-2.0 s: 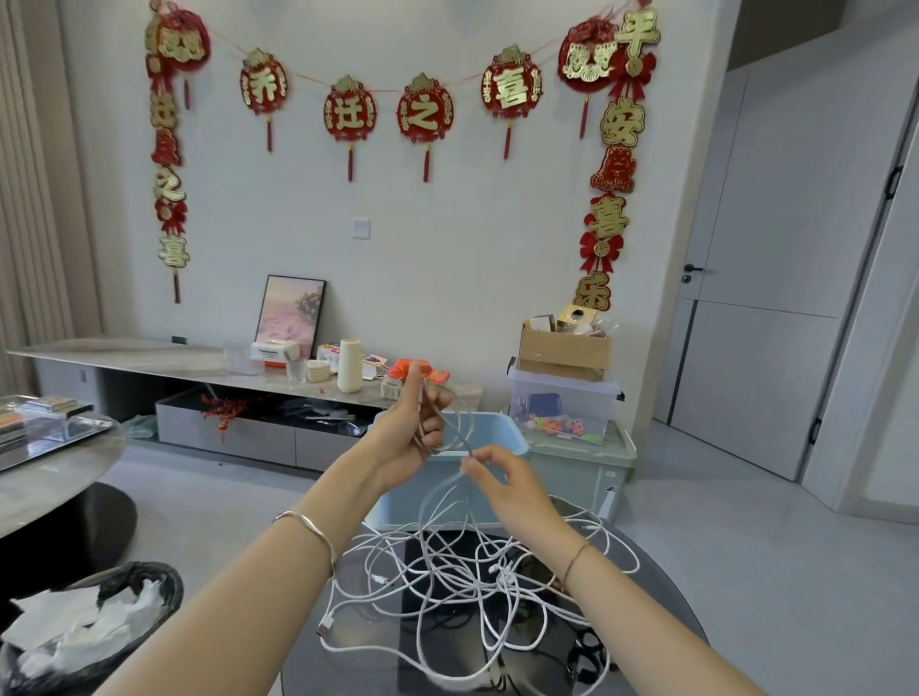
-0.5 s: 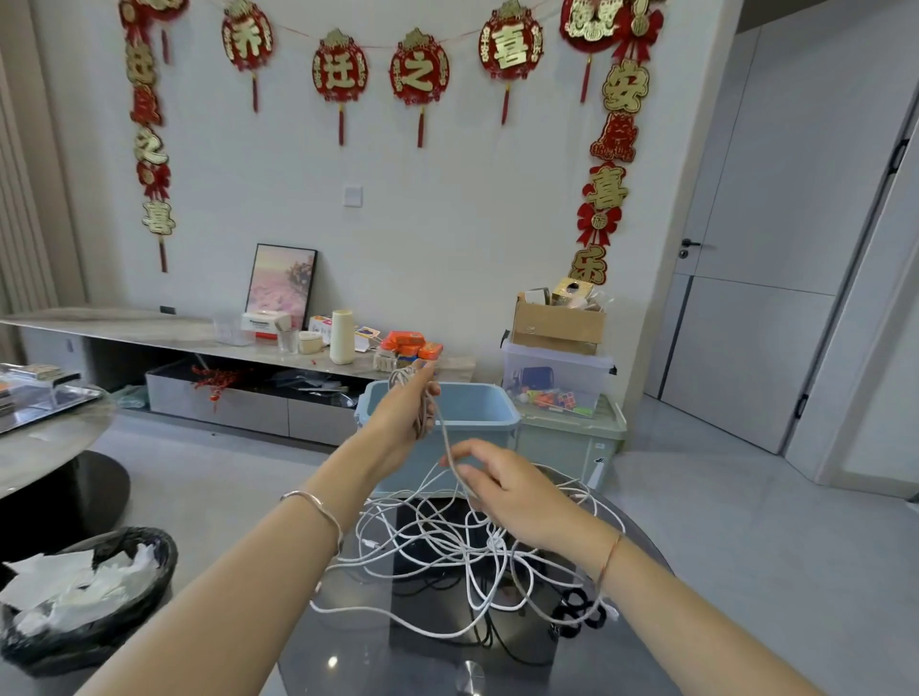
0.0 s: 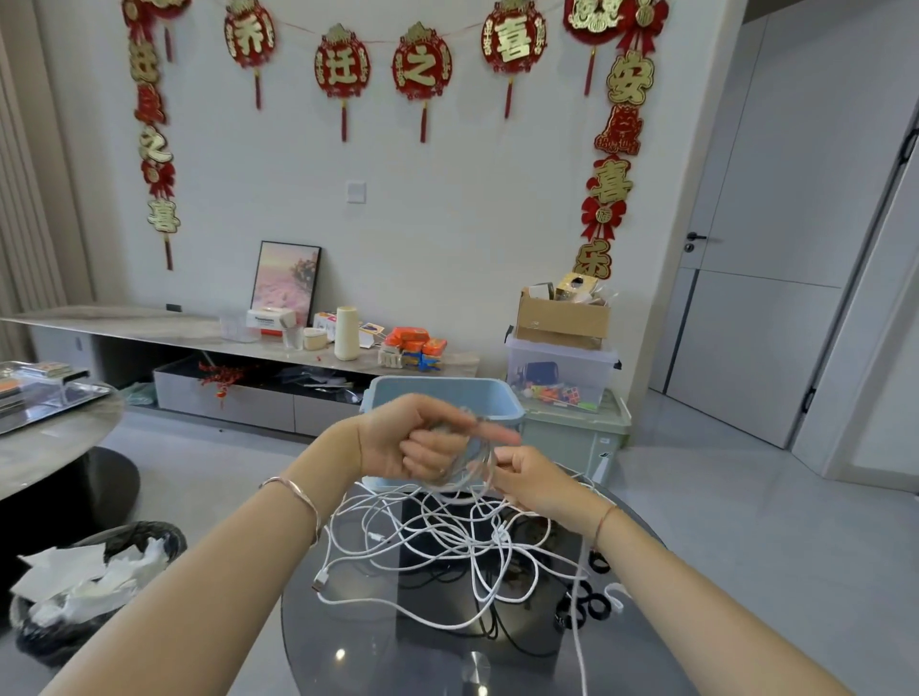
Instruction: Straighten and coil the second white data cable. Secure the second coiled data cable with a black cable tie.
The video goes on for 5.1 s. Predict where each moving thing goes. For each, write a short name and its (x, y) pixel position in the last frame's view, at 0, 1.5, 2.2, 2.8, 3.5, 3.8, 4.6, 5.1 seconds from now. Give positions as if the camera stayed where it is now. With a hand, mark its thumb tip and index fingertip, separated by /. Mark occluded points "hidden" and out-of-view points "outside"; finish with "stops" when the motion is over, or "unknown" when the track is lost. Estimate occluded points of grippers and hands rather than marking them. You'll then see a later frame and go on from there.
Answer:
white data cable: (468, 456) (462, 459) (421, 411) (459, 461) (486, 552) (483, 555) (549, 550) (553, 540)
left hand: (473, 421)/(515, 438) (471, 414)/(512, 447) (442, 380)/(449, 430) (432, 407)/(443, 423) (475, 499)/(473, 527) (469, 504)/(479, 537) (519, 515)/(531, 545) (518, 512)/(532, 539)
right hand: (465, 461)/(481, 490) (468, 499)/(513, 504) (456, 444)/(444, 432) (465, 502)/(479, 497) (488, 567)/(485, 576) (491, 568)/(488, 574) (557, 551)/(554, 567) (572, 624)/(572, 618)

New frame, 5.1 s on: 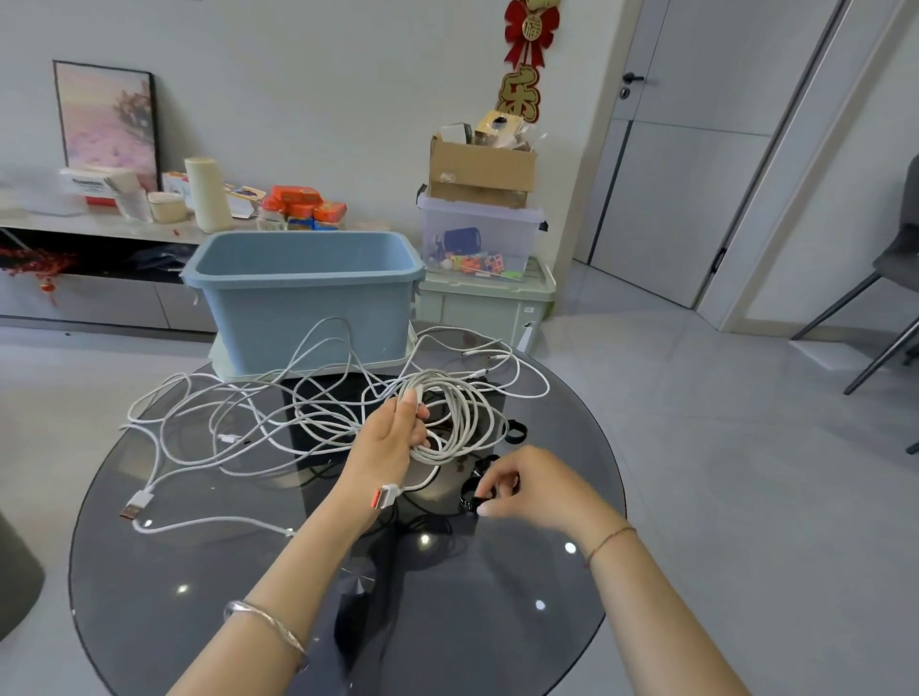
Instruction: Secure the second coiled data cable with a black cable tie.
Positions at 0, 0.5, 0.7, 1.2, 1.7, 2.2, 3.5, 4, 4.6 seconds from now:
white data cable: (452, 416) (406, 409) (399, 441) (380, 475) (364, 486) (366, 488) (341, 449) (344, 438) (354, 443)
black cable tie: (481, 488) (464, 423) (415, 408) (362, 418) (364, 422) (359, 423) (363, 417) (341, 452) (350, 445)
left hand: (407, 388)/(427, 417) (364, 378)/(385, 406) (385, 402)/(374, 406) (365, 424)/(387, 402) (360, 418)/(375, 420) (365, 423)/(361, 442) (287, 393)/(297, 427) (311, 397)/(320, 435) (326, 409)/(332, 425)
right hand: (477, 506)/(477, 499) (472, 432)/(477, 431) (430, 405)/(430, 401) (372, 404)/(374, 404) (376, 407)/(372, 408) (375, 410)/(366, 414) (361, 436)/(368, 424) (350, 458)/(362, 479) (349, 427)/(352, 454)

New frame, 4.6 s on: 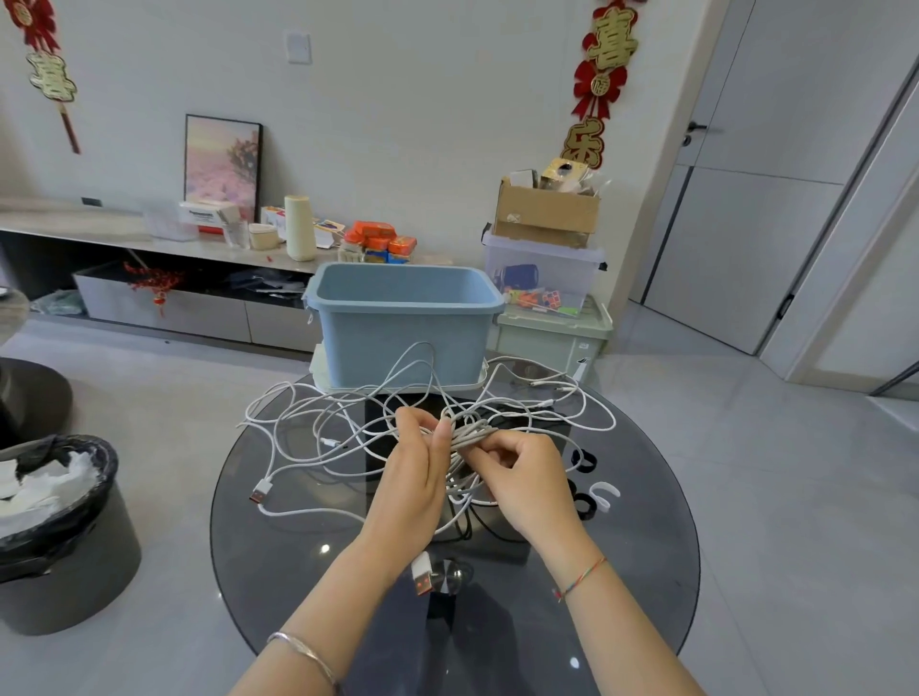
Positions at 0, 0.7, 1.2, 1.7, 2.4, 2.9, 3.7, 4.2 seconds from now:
white data cable: (462, 452) (451, 454) (496, 521) (485, 519) (486, 507) (477, 528) (452, 481) (489, 538)
black cable tie: (464, 453) (477, 446) (470, 527) (448, 534) (468, 517) (481, 506) (451, 467) (491, 474)
left hand: (447, 420)/(444, 435) (461, 426)/(457, 432) (493, 475)/(507, 475) (488, 477)/(473, 485) (508, 511)/(486, 490) (501, 492)/(474, 490) (440, 423)/(432, 444) (494, 480)/(499, 486)
right hand: (456, 438)/(459, 462) (461, 460)/(462, 447) (497, 417)/(469, 454) (479, 443)/(469, 462) (502, 488)/(487, 500) (475, 453)/(478, 452) (462, 490)/(460, 476) (491, 449)/(490, 449)

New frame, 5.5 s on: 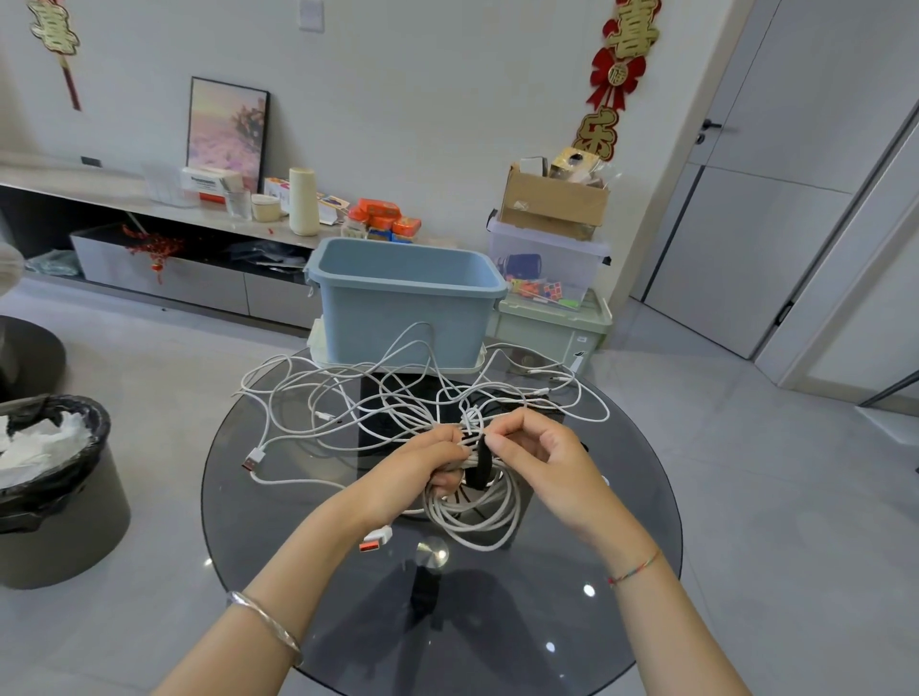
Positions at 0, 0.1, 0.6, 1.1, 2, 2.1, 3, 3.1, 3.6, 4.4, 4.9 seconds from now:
white data cable: (474, 505) (472, 510) (474, 520) (484, 514) (502, 512) (502, 514) (497, 512) (497, 512) (498, 514) (462, 500) (472, 503)
black cable tie: (481, 465) (481, 468) (486, 507) (492, 446) (512, 441) (515, 443) (503, 440) (499, 469) (489, 492) (467, 464) (471, 447)
left hand: (464, 448)/(465, 452) (466, 454)/(463, 465) (494, 487)/(481, 485) (500, 474)/(478, 484) (515, 467)/(501, 477) (519, 475)/(502, 479) (486, 446)/(472, 481) (494, 448)/(478, 484) (504, 460)/(486, 492) (458, 431)/(446, 460) (468, 427)/(476, 454)
right hand: (483, 439)/(484, 444) (481, 447)/(486, 449) (468, 466)/(473, 467) (494, 420)/(497, 422) (520, 402)/(523, 418) (522, 403)/(525, 421) (515, 410)/(518, 426) (517, 413)/(518, 427) (511, 410)/(512, 420) (488, 469)/(460, 440) (478, 451)/(483, 438)

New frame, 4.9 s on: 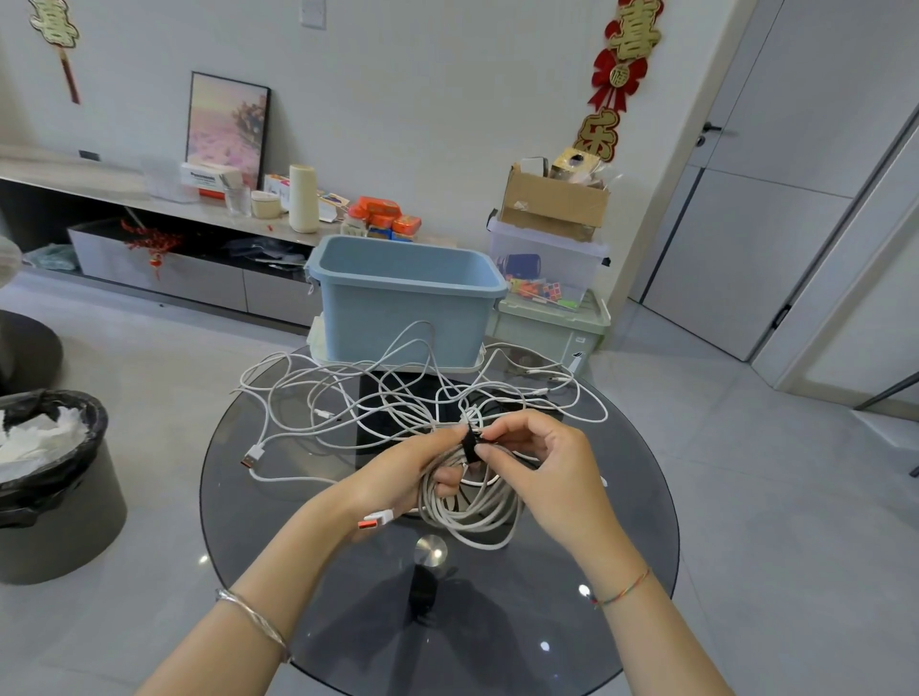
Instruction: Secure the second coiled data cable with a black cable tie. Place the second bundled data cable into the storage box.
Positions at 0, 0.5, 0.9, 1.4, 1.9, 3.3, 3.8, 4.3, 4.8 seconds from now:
white data cable: (471, 502) (470, 507) (464, 486) (451, 480) (467, 472) (410, 214) (399, 282) (397, 318) hidden
black cable tie: (471, 446) (489, 456) (463, 433) (457, 426) (461, 430) (367, 212) (374, 287) (384, 323) hidden
left hand: (468, 426)/(476, 454) (489, 473)/(470, 483) (463, 436)/(459, 451) (461, 403)/(475, 419) (461, 410)/(454, 435) (396, 200)/(385, 226) (381, 274)/(371, 282) (384, 306)/(375, 312) (415, 264)/(420, 260)
right hand: (478, 450)/(484, 437) (496, 430)/(492, 418) (475, 440)/(468, 426) (463, 445)/(456, 433) (457, 441)/(461, 407) (442, 200)/(444, 200) (414, 270)/(412, 275) (416, 319)/(421, 332) (452, 264)/(446, 261)

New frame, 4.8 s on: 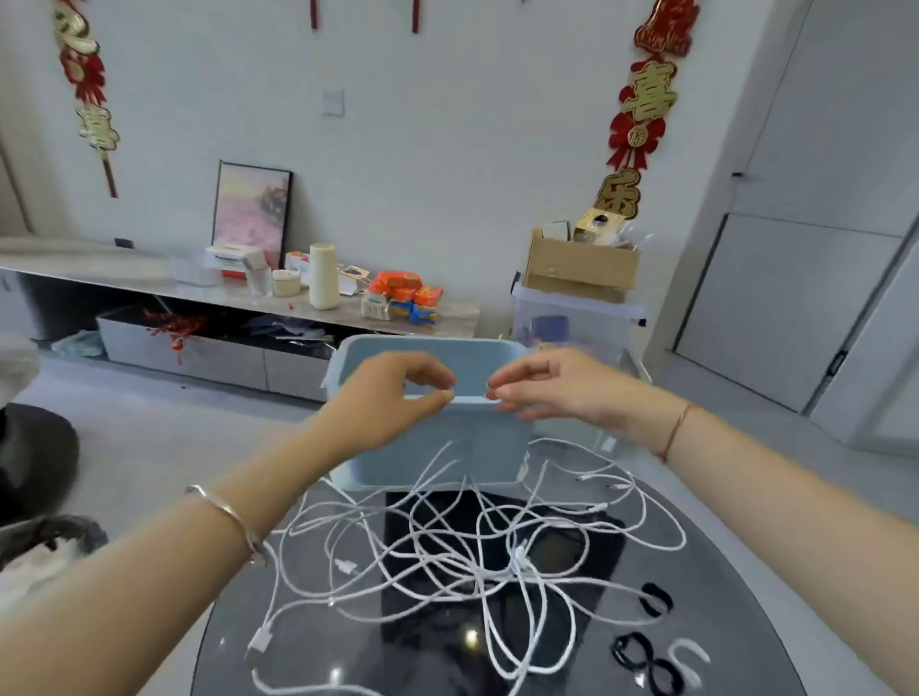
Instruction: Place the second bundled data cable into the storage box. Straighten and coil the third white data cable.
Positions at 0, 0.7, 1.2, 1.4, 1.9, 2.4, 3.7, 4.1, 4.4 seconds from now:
white data cable: (481, 567) (526, 611) (562, 297) (575, 206) (558, 62) (454, 367) (580, 273) (648, 214) (552, 137)
left hand: (451, 395)/(456, 388) (531, 664)/(530, 671) (535, 265)/(565, 312) (530, 185)/(563, 231) (472, 257)/(493, 302) (462, 327)/(490, 339) (557, 191)/(595, 217) (572, 153)/(611, 211) (568, 324)/(522, 284)
right hand: (497, 397)/(489, 390) (550, 592)/(523, 565) (552, 338)/(552, 319) (591, 253)/(581, 275) (707, 106)/(682, 101) (486, 435)/(491, 423) (581, 281)/(526, 319) (677, 57)/(627, 72) outside

